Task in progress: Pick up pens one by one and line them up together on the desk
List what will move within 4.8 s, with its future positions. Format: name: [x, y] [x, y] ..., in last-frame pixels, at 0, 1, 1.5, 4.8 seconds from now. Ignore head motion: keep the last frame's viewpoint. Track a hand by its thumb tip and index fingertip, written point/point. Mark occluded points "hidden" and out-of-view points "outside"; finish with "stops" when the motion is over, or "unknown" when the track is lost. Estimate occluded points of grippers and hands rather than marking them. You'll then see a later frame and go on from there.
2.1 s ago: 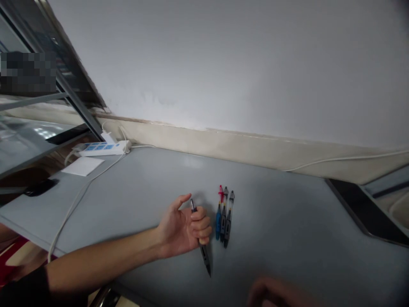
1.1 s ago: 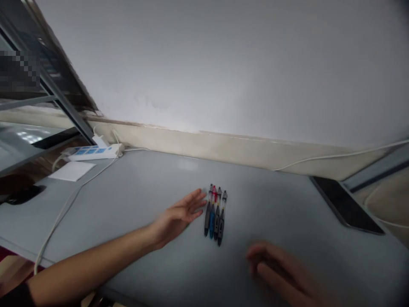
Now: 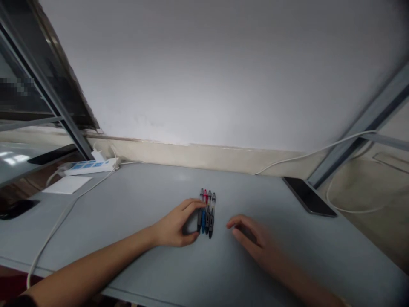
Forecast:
gray-grip click pen: [200, 211] [212, 216] [214, 218] [216, 220]
blue-grip pen with pink top: [204, 212] [215, 217] [223, 218] [223, 218]
black-grip click pen: [208, 212] [221, 216] [228, 216] [228, 216]
dark gray-grip click pen: [212, 216] [225, 219] [232, 219] [232, 219]
left hand: [194, 234]/[208, 207] [205, 240]/[211, 234] [201, 240]/[215, 238] unknown
right hand: [233, 229]/[229, 229] [238, 228]/[229, 221] [240, 226]/[233, 222] [245, 215]/[246, 221]

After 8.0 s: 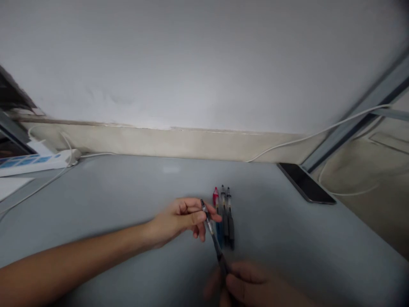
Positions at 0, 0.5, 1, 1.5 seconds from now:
left hand: [210, 211]/[213, 215] [208, 216]/[210, 218] [204, 217]/[216, 207] [205, 207]/[209, 216]

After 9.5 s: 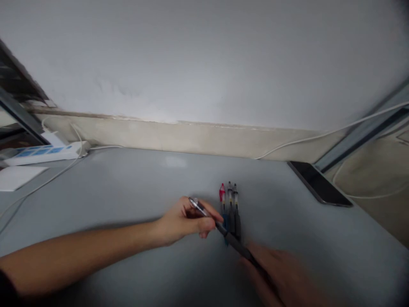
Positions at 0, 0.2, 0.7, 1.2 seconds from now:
gray-grip click pen: [223, 231] [222, 230] [221, 238] [209, 230]
left hand: [218, 224]/[221, 223] [217, 219]/[217, 216] [215, 231]/[215, 227] [214, 211]/[218, 191]

